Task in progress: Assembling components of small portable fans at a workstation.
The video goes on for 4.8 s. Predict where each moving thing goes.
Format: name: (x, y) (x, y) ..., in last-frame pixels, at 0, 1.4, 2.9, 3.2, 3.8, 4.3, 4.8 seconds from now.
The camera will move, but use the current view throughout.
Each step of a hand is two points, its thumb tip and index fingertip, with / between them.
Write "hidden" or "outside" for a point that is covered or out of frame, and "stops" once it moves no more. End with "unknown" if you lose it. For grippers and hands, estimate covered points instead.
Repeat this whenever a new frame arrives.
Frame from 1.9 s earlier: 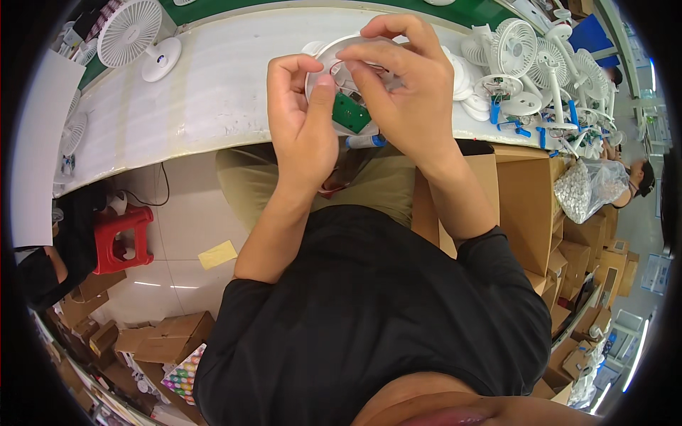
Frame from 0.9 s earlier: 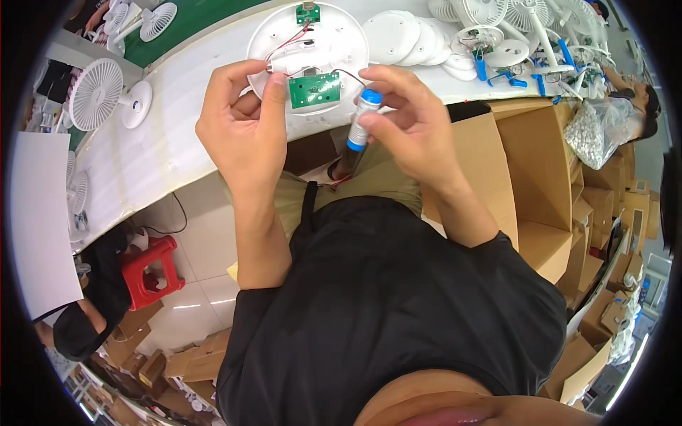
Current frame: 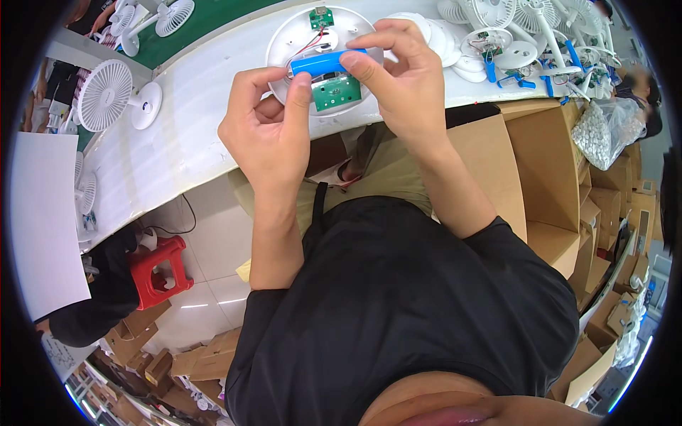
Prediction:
white portable fan: (322, 59) (289, 66) (306, 92) (314, 107) (310, 99) (338, 151) (328, 162)
blue cylindrical battery: (326, 63) (291, 73) hidden hidden hidden hidden hidden
white round base cover: (410, 28) (416, 72) (321, 114) (330, 137) (307, 176) hidden hidden
left hand: (299, 80)/(282, 70) (245, 99)/(220, 75) (290, 157)/(265, 122) (309, 172)/(285, 138) (228, 130)/(269, 124) (239, 179)/(295, 164) (232, 179)/(271, 184)
right hand: (345, 60)/(345, 42) (422, 73)/(417, 53) (346, 127)/(336, 71) (328, 146)/(318, 105) (328, 188)/(323, 147) (325, 207)/(280, 144) (304, 231)/(267, 153)

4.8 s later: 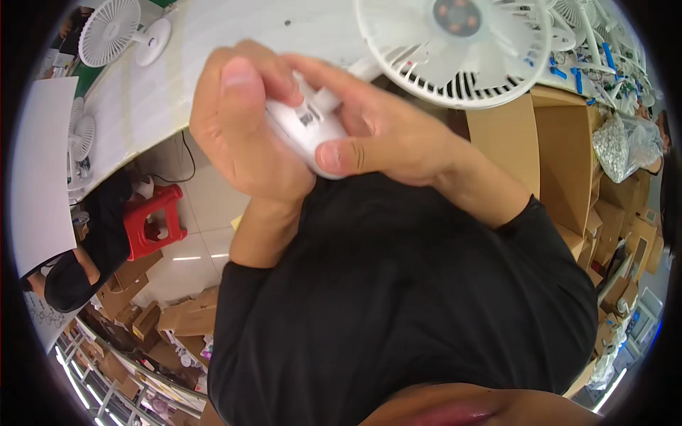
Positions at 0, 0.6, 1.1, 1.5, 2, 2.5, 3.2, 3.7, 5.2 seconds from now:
white portable fan: (368, 69) (373, 74) (389, 65) outside outside hidden hidden hidden hidden
white round base cover: hidden hidden (302, 164) (275, 96) outside hidden hidden hidden hidden
left hand: (238, 83)/(285, 99) (235, 87)/(297, 95) (225, 84)/(293, 100) (211, 60)/(249, 53) (232, 1)/(229, 1) outside outside (210, 5)/(207, 12) outside
right hand: (318, 162)/(282, 78) (320, 189)/(288, 56) (307, 180)/(287, 41) (310, 134)/(277, 59) outside outside outside outside unknown

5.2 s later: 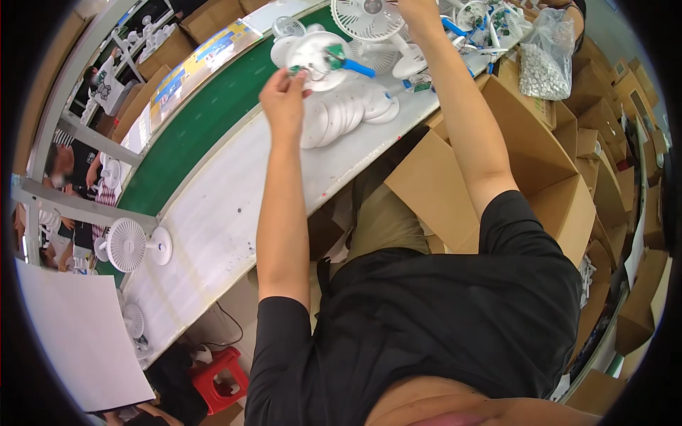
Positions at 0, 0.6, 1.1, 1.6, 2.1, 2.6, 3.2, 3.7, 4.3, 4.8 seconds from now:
white portable fan: (318, 60) (264, 153) (280, 153) (272, 162) (319, 171) (308, 160) (321, 155) (302, 162) (285, 195) (273, 189)
blue cylindrical battery: (359, 68) (296, 182) (325, 174) (338, 156) (374, 198) (363, 201) (349, 204) stops
white portable fan: (386, 30) (406, 28) (397, 52) stops
left hand: (301, 74)/(294, 69) (241, 164)/(232, 153) (259, 171)/(244, 162) (275, 188)/(240, 155) (300, 190)/(277, 153) (316, 182)/(286, 172) (318, 156)/(306, 156) (285, 165)/(276, 164) (265, 196)/(254, 191) (264, 204)/(258, 195)
right hand: outside (395, 2)/outside (360, 69)/(335, 37) (338, 176)/(312, 136) (336, 149)/(312, 120) (335, 174)/(322, 128) (319, 143)/(303, 141) (289, 137)/(279, 136) (277, 181)/(261, 182) (250, 165)/(237, 166)

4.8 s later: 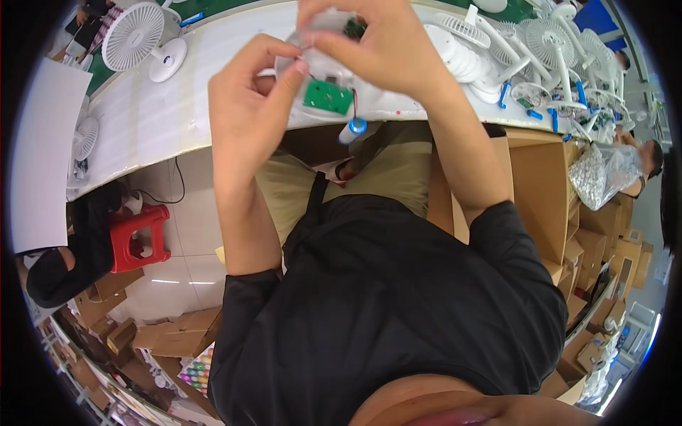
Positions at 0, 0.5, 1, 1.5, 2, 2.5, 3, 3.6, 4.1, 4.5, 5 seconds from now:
white portable fan: (328, 70) (361, 61) (375, 53) (345, 50) (335, 53) (307, 65) (298, 81) (316, 81) (319, 93) (312, 101) (309, 110)
blue cylindrical battery: (353, 131) (419, 77) (384, 54) (360, 50) (352, 53) (312, 70) (294, 85) (316, 97) hidden hidden hidden
white round base cover: (439, 49) (439, 49) (439, 49) (439, 49) (439, 49) (439, 49) (436, 58) (400, 94) (333, 110) (326, 134) (318, 149)
left hand: (305, 79)/(306, 66) (327, 81)/(324, 70) (358, 60)/(343, 60) (319, 50)/(299, 62) (311, 53)/(287, 70) (258, 74)/(246, 89) (237, 108)/(240, 101) (287, 112)/(258, 74) (274, 155)/(250, 113) (291, 175)/(258, 130) (282, 178)/(272, 141)
right hand: (323, 33)/(309, 25) (410, 83)/(408, 78) (404, 63)/(399, 46) (375, 67)/(361, 40) (377, 71)/(365, 43) (365, 112)/(357, 80) (453, 62)/(465, 52) (437, 97)/(445, 45) (359, 115)/(359, 58) (351, 153)/(352, 78) (326, 170)/(311, 118)

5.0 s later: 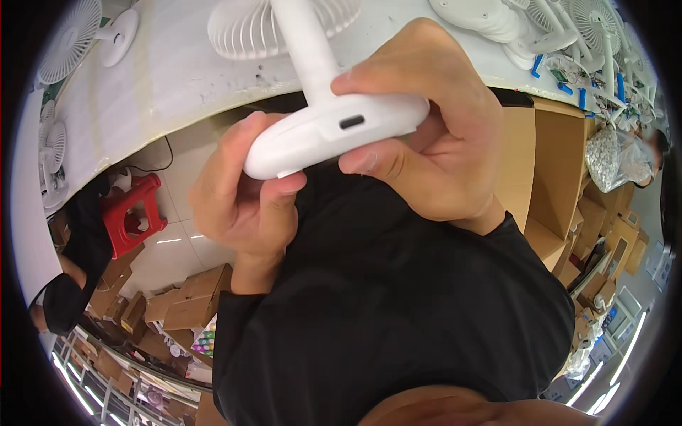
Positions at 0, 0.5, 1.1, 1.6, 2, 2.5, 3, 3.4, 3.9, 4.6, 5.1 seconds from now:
white portable fan: (318, 80) (314, 162) (318, 204) (321, 339) (299, 339) (285, 367) (239, 381) outside outside outside outside
white round base cover: (336, 144) (271, 157) (264, 173) hidden hidden hidden (265, 187) (286, 59) outside outside outside
blue cylindrical battery: outside outside outside outside outside outside outside outside outside outside (322, 149)
left hand: (285, 172)/(268, 118) (152, 108)/(228, 85) (136, 117)/(210, 100) (134, 180)/(242, 137) (153, 195)/(248, 164) (135, 212)/(243, 181) (138, 137)/(255, 106) (225, 13)/outside outside outside (231, 28)/outside
right hand: (343, 163)/(324, 97) (326, 155)/(298, 73) (302, 172)/(270, 75) (280, 201)/(232, 89) (279, 211)/(229, 92) (282, 217)/(232, 75) (311, 233)/(240, 44) (300, 82)/(278, 4) outside outside (301, 22)/outside

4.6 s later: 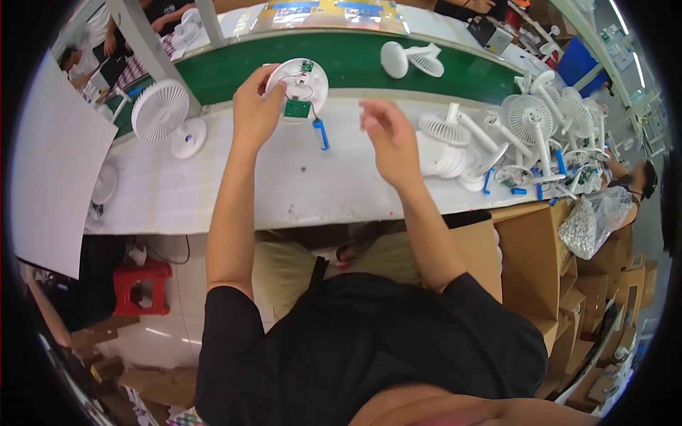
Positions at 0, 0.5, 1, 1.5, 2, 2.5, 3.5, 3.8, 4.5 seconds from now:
white portable fan: (298, 89) (309, 200) (311, 224) (300, 217) (309, 187) (330, 196) (304, 183) (305, 182) (305, 192)
blue cylindrical battery: (321, 134) (331, 248) (336, 256) (336, 256) (336, 256) (394, 193) (288, 176) (288, 173) (293, 183)
white round base cover: (418, 160) (418, 160) (418, 160) (418, 160) (418, 160) (418, 160) (418, 160) (417, 153) (402, 166)
left hand: (281, 88)/(284, 75) (279, 176)/(282, 147) (310, 204)/(298, 192) (284, 194)/(280, 190) (280, 186)/(274, 176) (301, 202)/(289, 191) (258, 180)/(254, 183) (243, 187)/(247, 182) (256, 199)/(244, 173)
right hand: (365, 129)/(358, 111) (319, 181)/(307, 161) (315, 194)/(306, 192) (310, 179)/(294, 180) (382, 218)/(368, 219) (377, 195)/(370, 165) (319, 183)/(308, 168) (420, 153)/(429, 139) (411, 180)/(415, 151)

